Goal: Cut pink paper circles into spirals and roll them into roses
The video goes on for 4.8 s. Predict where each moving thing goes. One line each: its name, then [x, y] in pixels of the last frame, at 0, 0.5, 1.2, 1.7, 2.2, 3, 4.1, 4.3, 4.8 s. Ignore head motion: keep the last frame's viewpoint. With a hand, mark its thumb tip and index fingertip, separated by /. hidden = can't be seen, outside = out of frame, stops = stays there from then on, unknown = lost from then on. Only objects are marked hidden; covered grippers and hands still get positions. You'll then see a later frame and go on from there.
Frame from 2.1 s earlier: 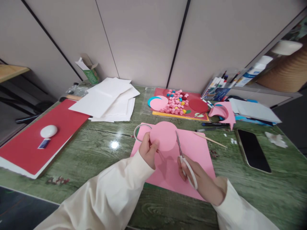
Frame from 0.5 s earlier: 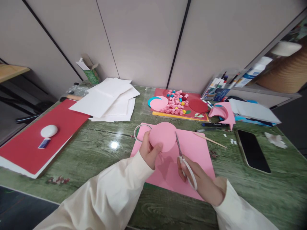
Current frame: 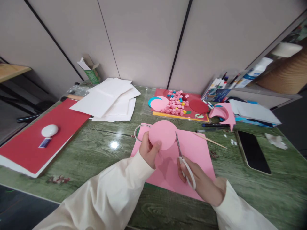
left hand: [161, 141]/[157, 133] [164, 144]/[158, 134] [160, 141]/[157, 133] [160, 142]/[158, 137] [159, 140]/[157, 136] [159, 141]/[159, 140] [159, 139]/[156, 132] stops

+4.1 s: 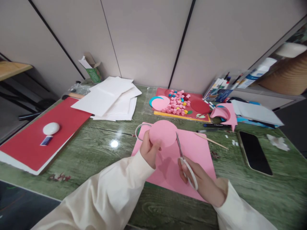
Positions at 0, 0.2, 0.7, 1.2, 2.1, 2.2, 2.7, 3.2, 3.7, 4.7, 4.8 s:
left hand: [160, 139]/[157, 131] [164, 142]/[157, 130] [163, 143]/[158, 132] [160, 141]/[156, 133] [161, 141]/[158, 134] [160, 141]/[158, 134] [157, 138]/[156, 135] [165, 145]/[161, 136] stops

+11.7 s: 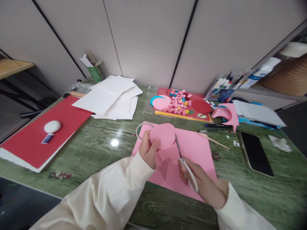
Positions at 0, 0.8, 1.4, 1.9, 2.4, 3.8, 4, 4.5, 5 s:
left hand: [159, 138]/[157, 135] [164, 142]/[158, 132] [161, 140]/[156, 134] [163, 142]/[159, 135] [161, 141]/[157, 134] [159, 138]/[157, 134] [158, 137]/[156, 133] [155, 134]/[153, 131] [158, 137]/[156, 133]

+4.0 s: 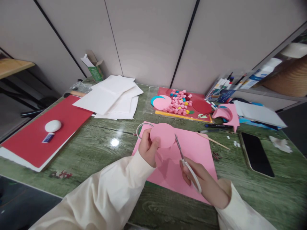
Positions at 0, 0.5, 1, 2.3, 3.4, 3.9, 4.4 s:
white-handled scissors: [185, 161] [185, 163] [187, 161] [186, 160] [215, 148] [222, 147] [196, 167]
left hand: [158, 137]/[157, 133] [156, 134]/[154, 131] [158, 137]/[157, 133] [157, 136]/[156, 132] [159, 136]/[156, 132] [160, 137]/[157, 133] [166, 140]/[159, 137]
right hand: [182, 166]/[184, 177] [184, 167]/[187, 178] [184, 165]/[186, 175] [183, 165]/[187, 176] [218, 147]/[208, 154] [233, 144]/[219, 145] [200, 176]/[190, 181]

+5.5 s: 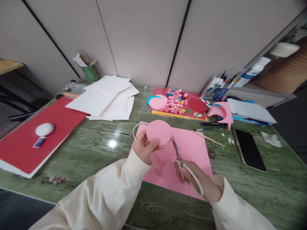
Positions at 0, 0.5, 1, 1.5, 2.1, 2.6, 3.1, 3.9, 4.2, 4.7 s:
pink paper circle: [159, 132] [164, 139] [165, 139] [163, 138] stops
left hand: [160, 139]/[153, 134] [167, 144]/[159, 139] [167, 145]/[159, 139] [166, 143]/[158, 138] [163, 142]/[157, 137] [167, 145]/[160, 140] [167, 144]/[160, 139] [164, 144]/[160, 142] [165, 145]/[161, 142] [162, 142]/[159, 141]

